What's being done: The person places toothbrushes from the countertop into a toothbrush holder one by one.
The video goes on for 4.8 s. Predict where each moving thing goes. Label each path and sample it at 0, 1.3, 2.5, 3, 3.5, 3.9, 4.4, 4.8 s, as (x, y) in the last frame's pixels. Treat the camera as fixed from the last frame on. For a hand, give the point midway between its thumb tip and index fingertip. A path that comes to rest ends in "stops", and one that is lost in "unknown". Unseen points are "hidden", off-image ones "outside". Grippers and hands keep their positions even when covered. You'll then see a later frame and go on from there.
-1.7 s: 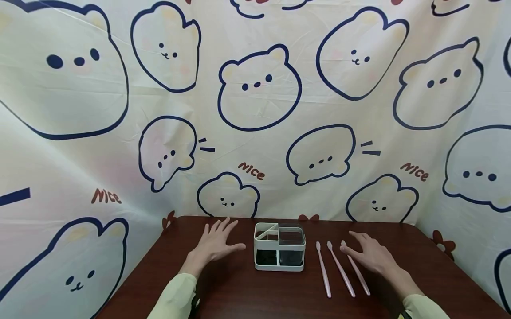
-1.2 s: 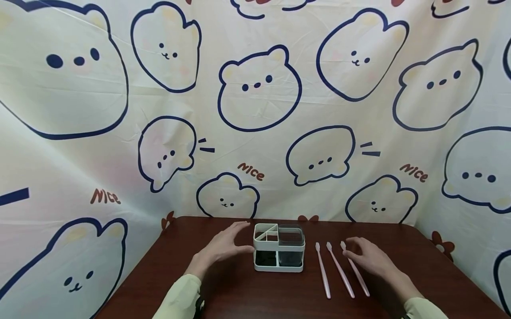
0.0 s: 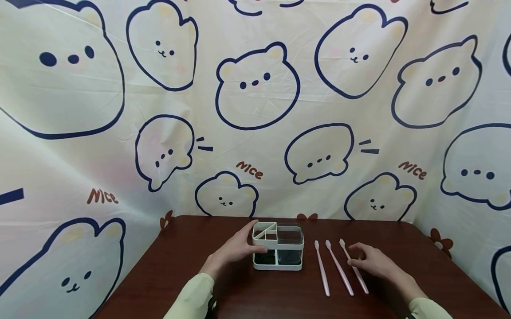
pink toothbrush: (354, 267) (356, 267) (346, 249) (334, 234) (320, 223) (309, 214) (299, 206) (292, 203)
right hand: (343, 256) (344, 264) (335, 244) (326, 229) (313, 218) (301, 211) (291, 205) (284, 203)

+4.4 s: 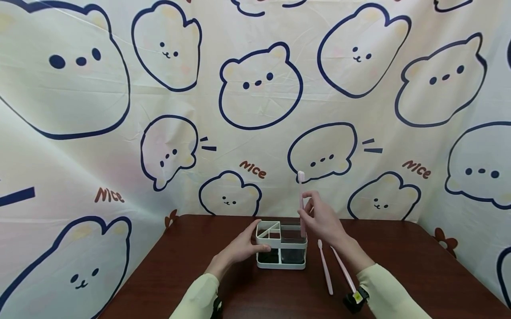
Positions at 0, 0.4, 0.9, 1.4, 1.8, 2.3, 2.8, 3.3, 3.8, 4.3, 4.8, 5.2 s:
pink toothbrush: (302, 205) (295, 202) (283, 204) (280, 210) (279, 218) (278, 225) (278, 235) stops
right hand: (294, 204) (287, 202) (277, 203) (272, 209) (272, 214) (271, 221) (272, 231) (280, 232) (292, 233) (302, 235) (312, 239) (315, 247)

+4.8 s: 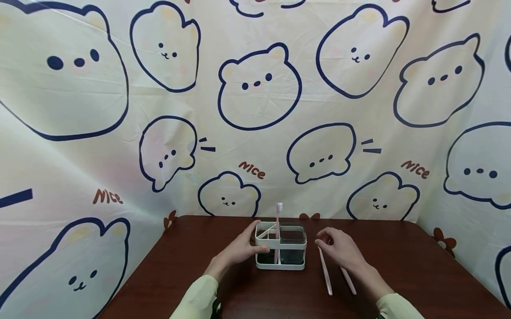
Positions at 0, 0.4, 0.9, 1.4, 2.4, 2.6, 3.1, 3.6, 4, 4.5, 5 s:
pink toothbrush: (347, 276) (347, 276) (347, 276) (347, 276) (342, 267) (342, 268) (339, 265) (334, 254) (328, 247) (320, 236) (313, 228)
right hand: (312, 240) (314, 248) (323, 256) (329, 259) (333, 269) (333, 269) (330, 266) (327, 254) (322, 248) (313, 237) (308, 232)

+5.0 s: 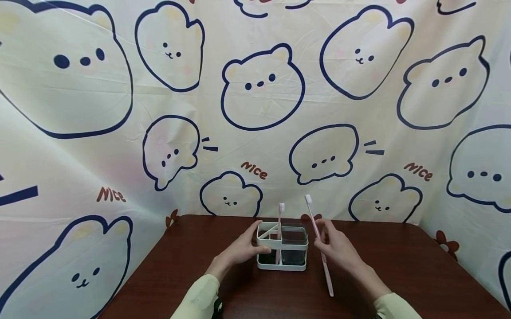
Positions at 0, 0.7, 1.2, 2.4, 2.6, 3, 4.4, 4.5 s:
pink toothbrush: (316, 229) (308, 219) (299, 212) (284, 208) (281, 210) (280, 216) (280, 236) (280, 236)
right hand: (310, 233) (302, 224) (293, 218) (276, 213) (273, 214) (270, 219) (273, 235) (274, 235)

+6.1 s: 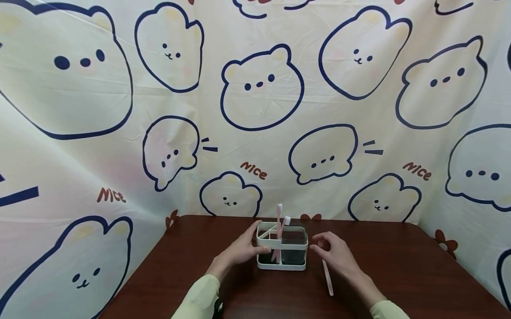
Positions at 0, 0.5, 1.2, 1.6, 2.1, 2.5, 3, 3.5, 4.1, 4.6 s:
pink toothbrush: (326, 269) (326, 269) (326, 269) (326, 269) (326, 269) (326, 267) (325, 254) (323, 243) (314, 228) (305, 218)
right hand: (307, 243) (311, 251) (317, 260) (319, 266) (318, 270) (319, 265) (318, 252) (316, 241) (309, 230) (298, 220)

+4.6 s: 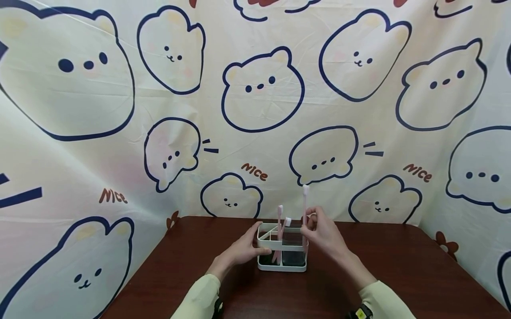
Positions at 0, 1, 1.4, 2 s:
pink toothbrush: (305, 219) (283, 213) (281, 217) (281, 225)
right hand: (299, 221) (275, 216) (273, 218) (272, 225)

